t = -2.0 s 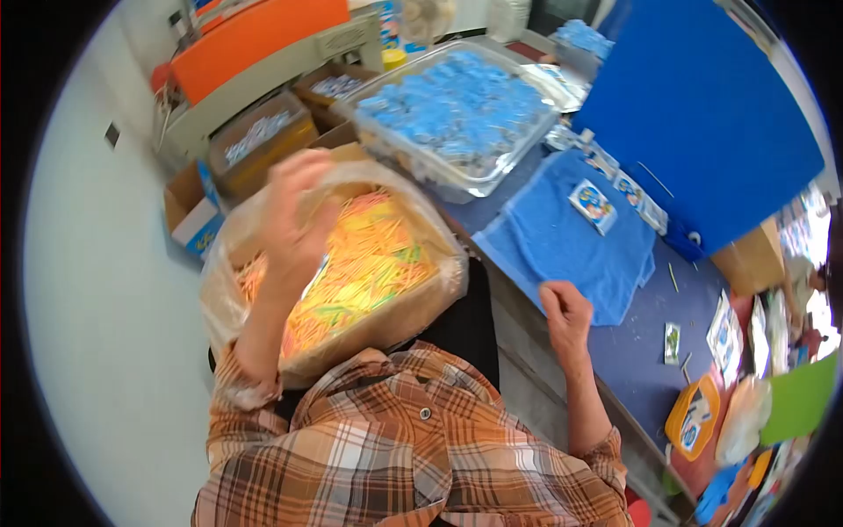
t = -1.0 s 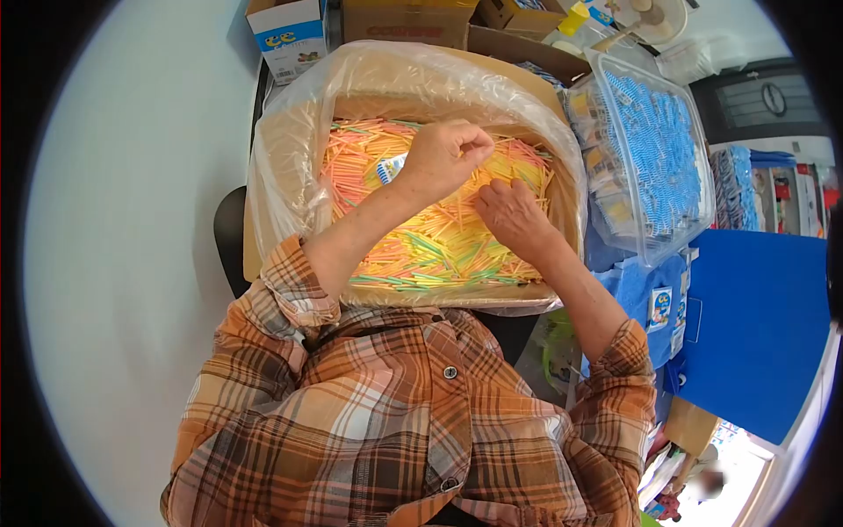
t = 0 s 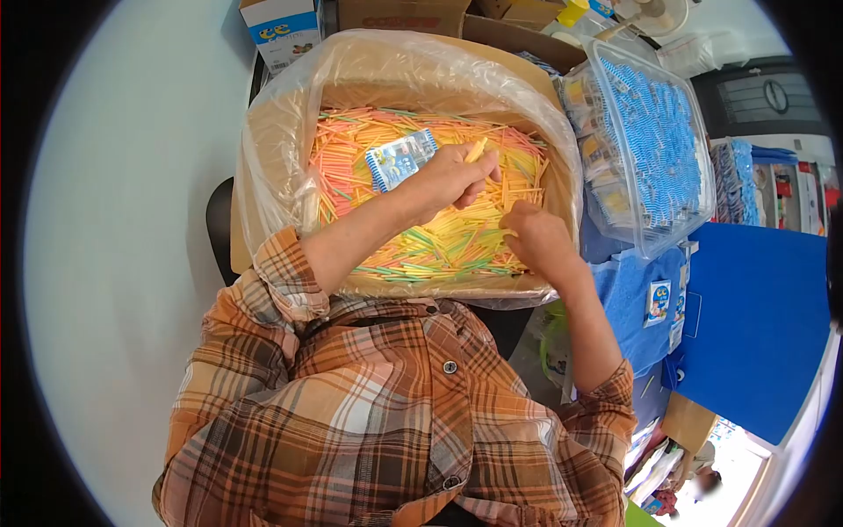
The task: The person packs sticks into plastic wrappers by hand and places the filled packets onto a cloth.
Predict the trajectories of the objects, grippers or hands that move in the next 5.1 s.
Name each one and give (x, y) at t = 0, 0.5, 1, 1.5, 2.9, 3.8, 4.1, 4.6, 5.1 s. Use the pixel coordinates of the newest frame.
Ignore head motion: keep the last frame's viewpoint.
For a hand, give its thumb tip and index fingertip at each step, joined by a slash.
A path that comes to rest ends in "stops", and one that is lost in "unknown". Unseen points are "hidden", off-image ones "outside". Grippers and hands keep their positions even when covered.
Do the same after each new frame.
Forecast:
blue-striped plastic wrapper: (400, 159) (400, 159) (400, 159) (400, 159) (430, 164) (482, 171) (491, 180) (503, 200) (496, 203)
bundle of yellow and orange sticks: (473, 155) (477, 178) (473, 177) (472, 194) (494, 240) (533, 231) (550, 227) (539, 209) (527, 196)
left hand: (497, 154)/(495, 178) (503, 183)/(494, 199) (490, 160)/(493, 181) (497, 187)/(502, 196) (454, 158)/(450, 156) (481, 164)/(478, 173) (486, 176)/(483, 176) (491, 205)/(491, 199) (492, 206)/(493, 204)
right hand: (514, 233)/(512, 230) (529, 220)/(535, 226) (483, 205)/(491, 193) (467, 224)/(478, 160) (485, 210)/(501, 221) (498, 181)/(505, 194) (549, 182)/(557, 202) (537, 163)/(545, 184) (527, 160)/(539, 178)

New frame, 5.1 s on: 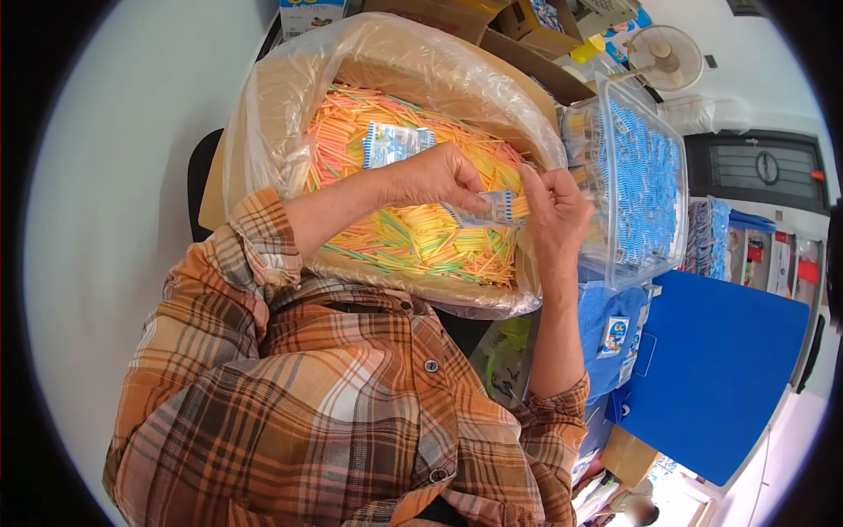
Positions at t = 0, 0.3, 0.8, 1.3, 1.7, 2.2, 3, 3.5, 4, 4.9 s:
blue-striped plastic wrapper: (483, 209) (490, 205) (617, 346) (606, 340) stops
bundle of yellow and orange sticks: (519, 207) (490, 210) (614, 346) hidden hidden hidden hidden hidden hidden hidden
bundle of yellow and orange sticks: hidden hidden hidden hidden hidden hidden (471, 165) (462, 153) (451, 176) (442, 137)
left hand: (481, 211)/(482, 209) (489, 198)/(485, 205) (410, 160)/(420, 137) (397, 136)/(406, 126) (398, 130)/(398, 132) (439, 146)/(435, 138) (467, 187)/(472, 181) (480, 160)/(471, 180) (472, 151)/(484, 166) (463, 131)/(461, 145)
right hand: (527, 173)/(534, 192) (536, 193)/(542, 187) (625, 348)/(637, 345) (599, 319)/(613, 315) (505, 222)/(504, 215) (501, 218)/(503, 221) (493, 201)/(497, 193) (476, 235)/(477, 234) (460, 204)/(482, 159) (453, 249)/(453, 237)

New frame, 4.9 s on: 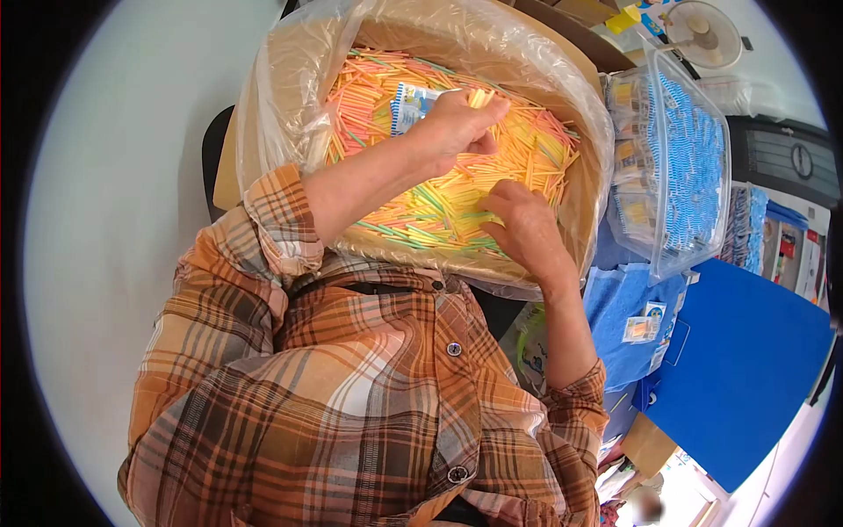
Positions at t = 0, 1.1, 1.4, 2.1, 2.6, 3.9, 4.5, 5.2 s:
blue-striped plastic wrapper: (416, 107) (416, 107) (416, 107) (439, 118) (504, 149) (527, 183) (532, 194) (639, 331)
bundle of yellow and orange sticks: (478, 103) (490, 156) (508, 156) (508, 244) (557, 217) (576, 190) (536, 205) hidden
left hand: (501, 96)/(499, 111) (523, 152)/(530, 153) (527, 192)/(527, 173) (432, 111)/(431, 88) (516, 137)/(513, 151) (530, 178)/(532, 172) (532, 181)/(526, 181) (498, 128)/(497, 123)
right hand: (491, 224)/(491, 212) (480, 191)/(499, 124) (484, 175)/(514, 145) (509, 212)/(523, 228) (567, 177)/(563, 200) (593, 150)/(587, 177) (563, 213)/(582, 201) (611, 290)/(613, 282)

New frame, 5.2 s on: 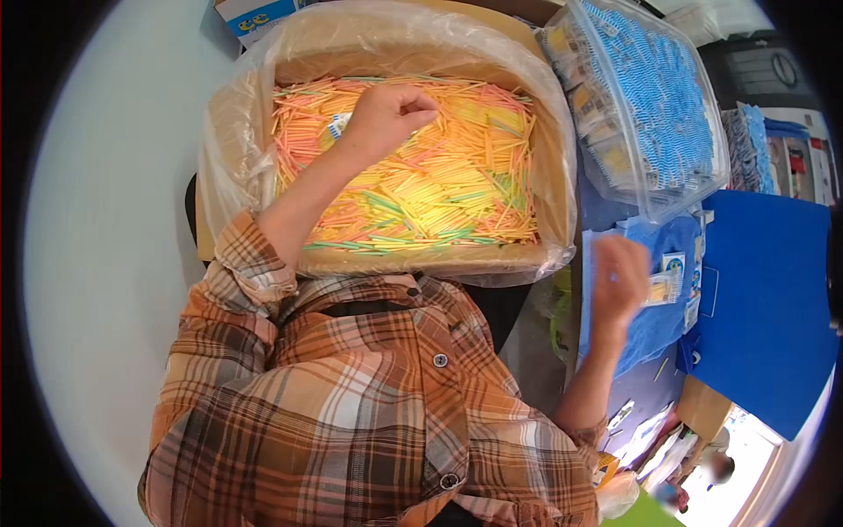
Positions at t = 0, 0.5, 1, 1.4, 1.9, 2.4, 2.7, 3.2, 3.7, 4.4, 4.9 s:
blue-striped plastic wrapper: (340, 126) (340, 126) (340, 126) (340, 126) (340, 126) (340, 126) (340, 126) (340, 126) (383, 126) (393, 97) (426, 148)
bundle of yellow and orange sticks: hidden hidden hidden hidden (510, 124) (482, 151) (461, 143) (478, 157) hidden hidden (476, 198)
left hand: (431, 117)/(430, 112) (432, 103)/(431, 99) (440, 115)/(438, 110) (457, 116)/(471, 112) (477, 148)/(491, 133) (479, 159)/(486, 181) (477, 154)/(475, 178) (476, 186)/(479, 199) (376, 126)/(364, 88) (383, 88)/(381, 89) (435, 128)/(430, 137)
right hand: (600, 250)/(599, 241) (471, 185)/(464, 177) (478, 174)/(478, 170) (443, 176)/(451, 166) (495, 120)/(479, 119) (479, 135)/(473, 106) (444, 191)/(480, 91) (446, 173)/(481, 144) (499, 136)/(509, 157) (466, 145)/(484, 162) (459, 155)/(476, 172)

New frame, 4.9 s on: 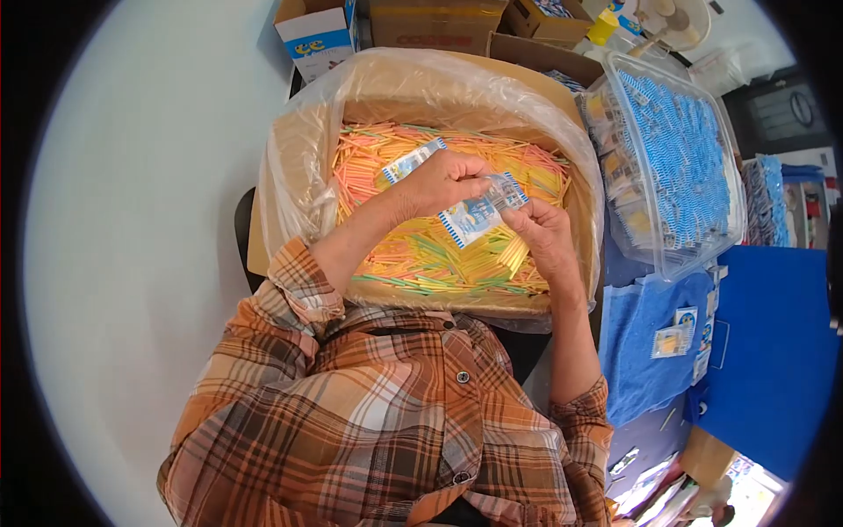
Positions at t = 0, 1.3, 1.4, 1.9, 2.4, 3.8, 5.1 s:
blue-striped plastic wrapper: (482, 208) (502, 217) (499, 215) (520, 217) (670, 342) stops
bundle of yellow and orange sticks: (515, 252) (542, 209) (536, 206) hidden hidden hidden hidden
bundle of yellow and orange sticks: hidden hidden hidden hidden hidden (540, 168) (476, 156)
left hand: (486, 187)/(480, 194) (504, 212)/(504, 210) (504, 211)/(504, 210) (505, 211)/(505, 208) (409, 176)/(404, 146) (499, 189)/(495, 174) (494, 157)/(486, 176)
right hand: (504, 213)/(517, 229) (546, 168)/(552, 191) (540, 165)/(549, 187) (520, 231)/(534, 213) (676, 346)/(692, 344) (537, 184)/(543, 186) (507, 228)/(513, 226)

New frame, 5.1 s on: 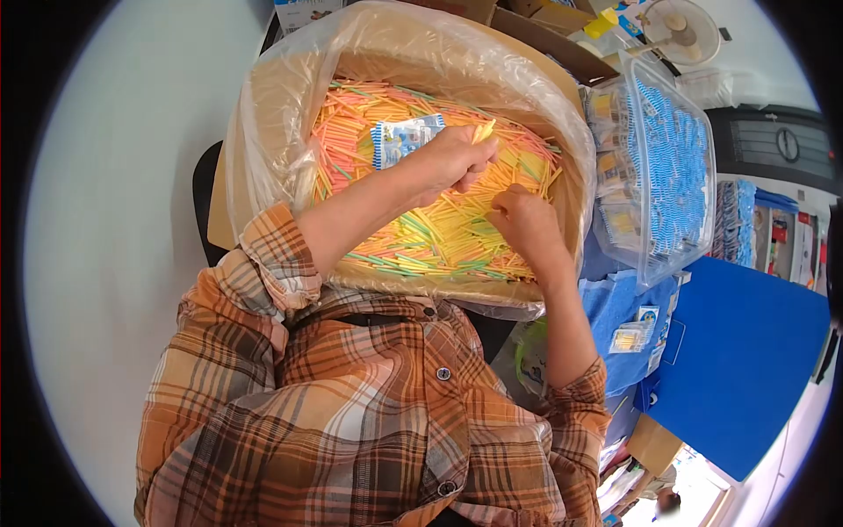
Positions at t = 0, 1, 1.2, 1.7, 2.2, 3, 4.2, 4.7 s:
blue-striped plastic wrapper: (406, 140) (406, 140) (406, 140) (406, 140) (422, 144) (463, 173) (487, 176) (504, 173)
bundle of yellow and orange sticks: (482, 134) (475, 180) (477, 184) hidden hidden (484, 226) hidden hidden
left hand: (502, 140)/(489, 157) (502, 172)/(512, 175) (502, 180)/(514, 177) (517, 223)/(514, 206) (426, 161)/(435, 127) (476, 158)/(472, 159) (497, 168)/(485, 178) (494, 177)/(494, 170)
right hand: (496, 212)/(502, 210) (465, 206)/(483, 139) (463, 210)/(483, 149) (481, 189)/(500, 183) (521, 179)/(529, 203) (486, 188)/(484, 203) (518, 186)/(527, 215) (513, 233)/(526, 248)

